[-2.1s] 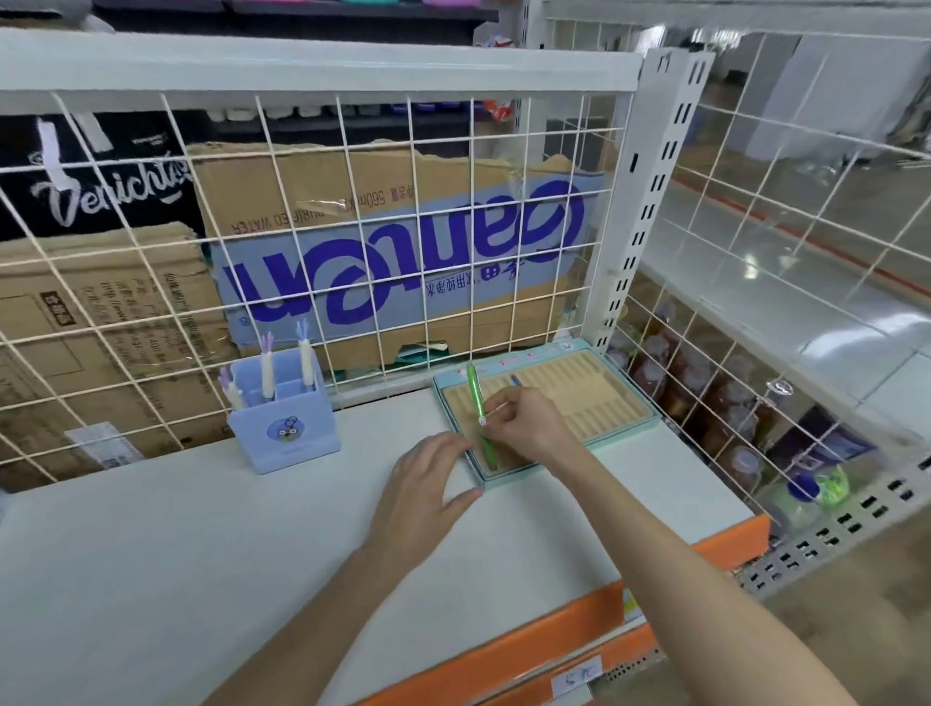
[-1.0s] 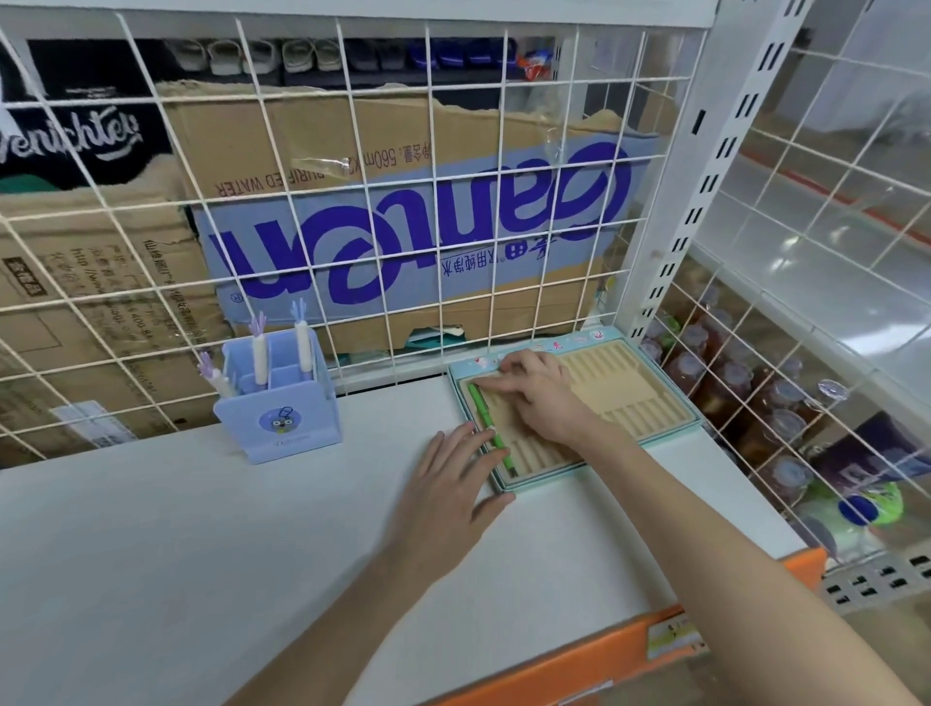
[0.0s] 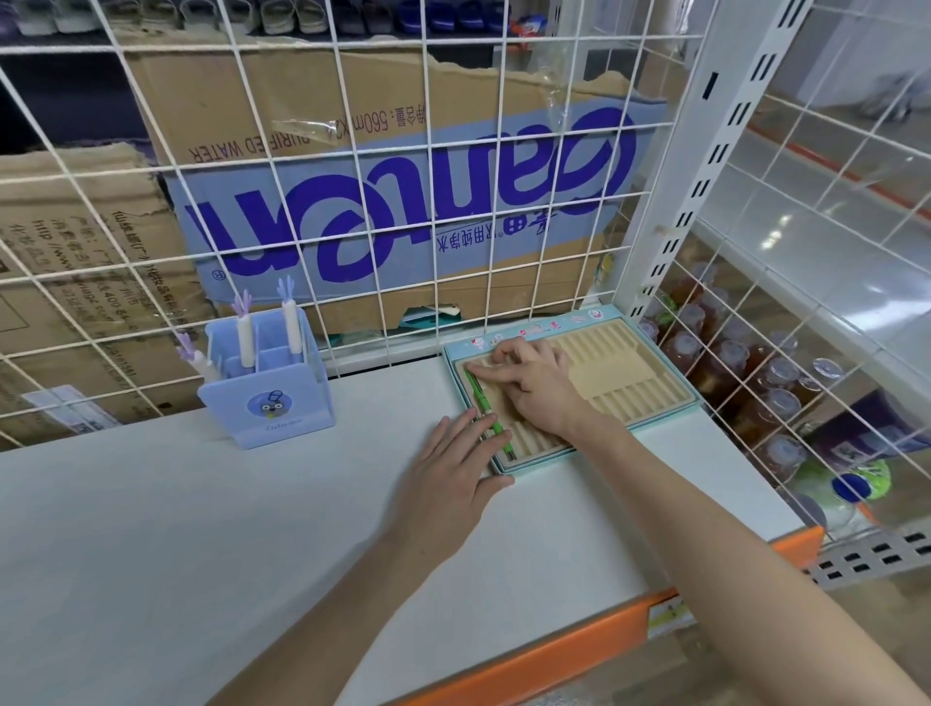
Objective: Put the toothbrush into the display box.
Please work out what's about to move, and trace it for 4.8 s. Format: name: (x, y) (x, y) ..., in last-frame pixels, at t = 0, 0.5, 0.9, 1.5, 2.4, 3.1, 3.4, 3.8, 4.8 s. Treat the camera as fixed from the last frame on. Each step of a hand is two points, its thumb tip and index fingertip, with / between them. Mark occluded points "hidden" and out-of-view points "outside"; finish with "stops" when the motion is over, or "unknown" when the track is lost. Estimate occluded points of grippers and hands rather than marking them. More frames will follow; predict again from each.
green pen: (492, 415) (493, 417) (491, 416) (391, 521) hidden hidden hidden hidden hidden
left hand: (510, 461)/(501, 435) (510, 463)/(500, 437) (511, 475)/(508, 423) outside unknown
right hand: (505, 374)/(464, 362) (507, 380)/(466, 364) (508, 380)/(470, 365) (77, 589)/(12, 560) unknown

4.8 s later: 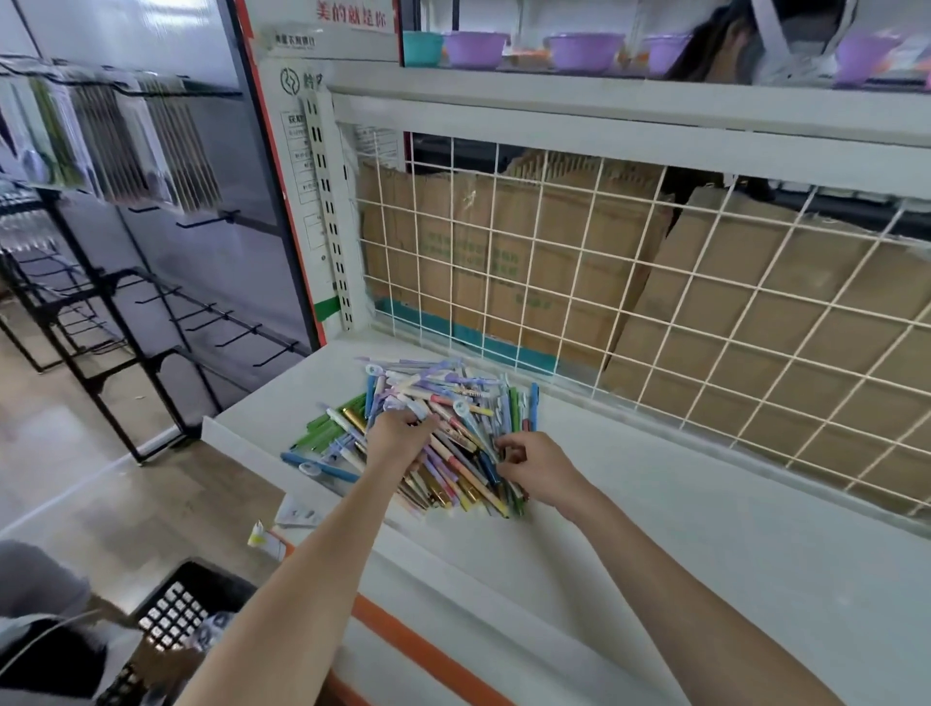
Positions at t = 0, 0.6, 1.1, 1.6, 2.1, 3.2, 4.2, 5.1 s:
toothbrush-like pen with mint oval head: hidden (504, 454) (610, 461) outside outside outside outside outside
toothbrush-like pen with pale blue oval head: (433, 428) (446, 430) (579, 464) outside outside outside outside outside
left hand: (436, 416)/(426, 442) (436, 411)/(428, 402) (569, 429)/(566, 404) outside outside outside outside outside
right hand: (498, 465)/(493, 440) (503, 465)/(504, 436) (612, 503)/(601, 478) outside outside outside outside outside

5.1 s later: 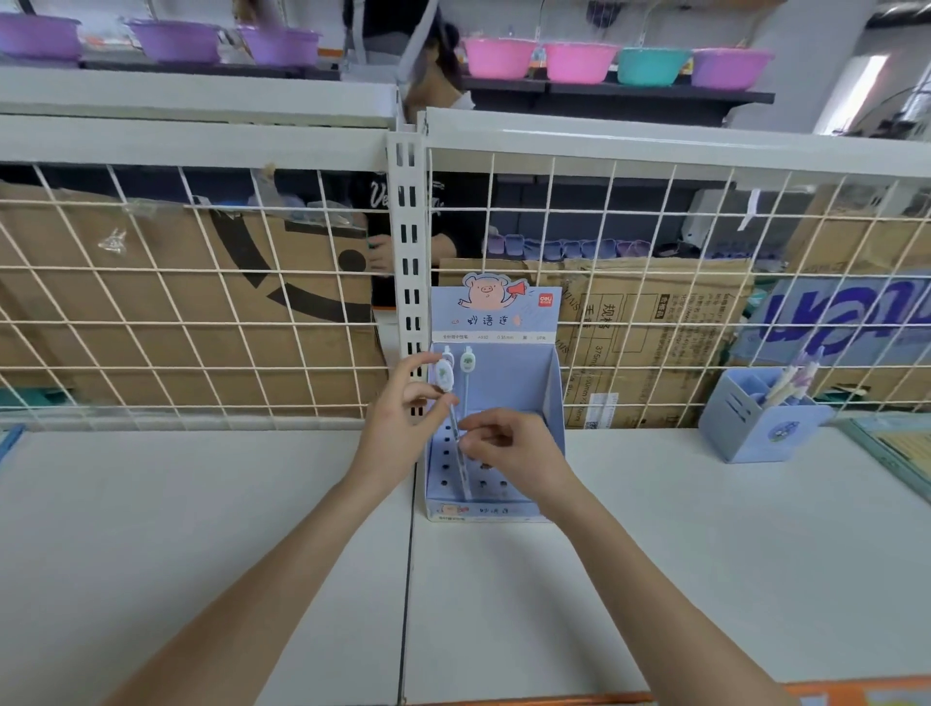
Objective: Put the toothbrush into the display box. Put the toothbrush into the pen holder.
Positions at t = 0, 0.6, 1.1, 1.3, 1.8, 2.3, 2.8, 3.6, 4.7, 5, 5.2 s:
toothbrush-like pen with pale blue oval head: (455, 428) (510, 371) (489, 365) (488, 370) (488, 370) (482, 374) stops
left hand: (454, 397)/(446, 359) (493, 491)/(483, 475) (492, 499)/(488, 469) (491, 497)/(486, 474) (488, 505)/(482, 472) (492, 494)/(492, 471) (492, 495)/(491, 477) (454, 486)/(464, 456) outside outside outside
right hand: (461, 443)/(459, 430) (507, 377)/(506, 376) (491, 374)/(491, 369) (493, 374)/(494, 369) (492, 374)/(493, 376) (486, 381)/(487, 382) (484, 399)/(484, 399) (491, 400)/(492, 386) outside outside outside

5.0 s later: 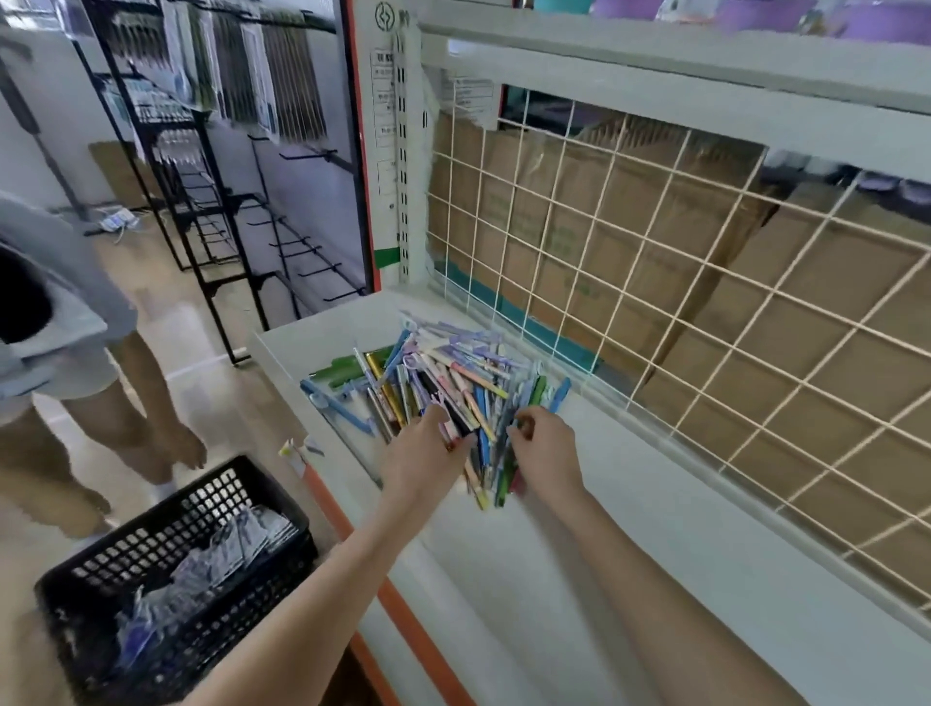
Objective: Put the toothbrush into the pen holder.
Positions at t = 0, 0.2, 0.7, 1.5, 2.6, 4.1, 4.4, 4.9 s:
blue toothbrush-like pen with pink oval head: hidden (517, 414) (520, 414) outside outside outside outside outside
white, pink and yellow pen with pink topper: hidden (451, 429) (455, 434) outside outside outside outside hidden
left hand: (469, 425)/(446, 410) (465, 430)/(445, 413) (460, 422)/(445, 396) outside outside outside outside unknown
right hand: (513, 426)/(514, 417) (500, 431)/(515, 420) (517, 441)/(518, 426) outside outside outside outside unknown

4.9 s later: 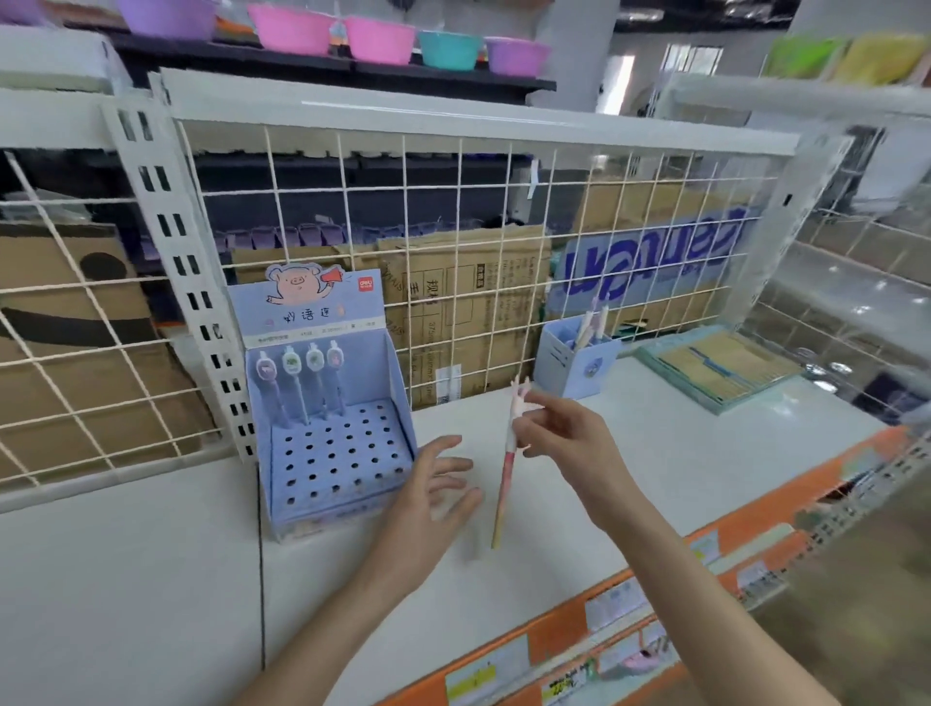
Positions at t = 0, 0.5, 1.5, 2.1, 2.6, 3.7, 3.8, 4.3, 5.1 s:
white, pink and yellow pen with pink topper: (508, 461) (674, 330) (603, 323) (599, 325) (599, 325) hidden hidden hidden hidden
left hand: (484, 489)/(469, 443) (573, 410)/(562, 370) (588, 410)/(601, 359) (605, 400)/(596, 364) (462, 505)/(448, 452) unknown
right hand: (514, 424)/(513, 398) (683, 312)/(677, 309) (603, 313)/(597, 303) (642, 330)/(628, 304) (521, 435)/(497, 395) outside outside outside outside

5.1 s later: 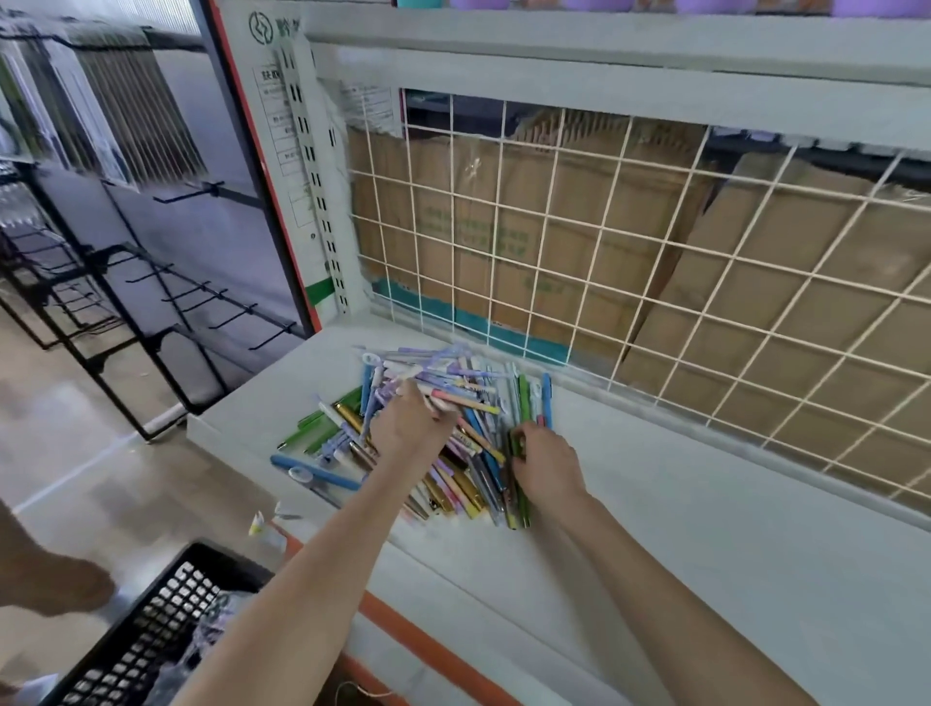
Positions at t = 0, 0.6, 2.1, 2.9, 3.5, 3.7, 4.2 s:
white, pink and gold pen with pink topper: hidden (439, 418) (807, 566) hidden hidden hidden hidden
green pen: (519, 480) (518, 475) (901, 666) hidden hidden hidden hidden
left hand: (453, 404)/(411, 394) (435, 411)/(428, 406) (813, 564)/(830, 549) unknown
right hand: (520, 455)/(514, 437) (507, 456)/(508, 425) (920, 646)/(928, 604) unknown

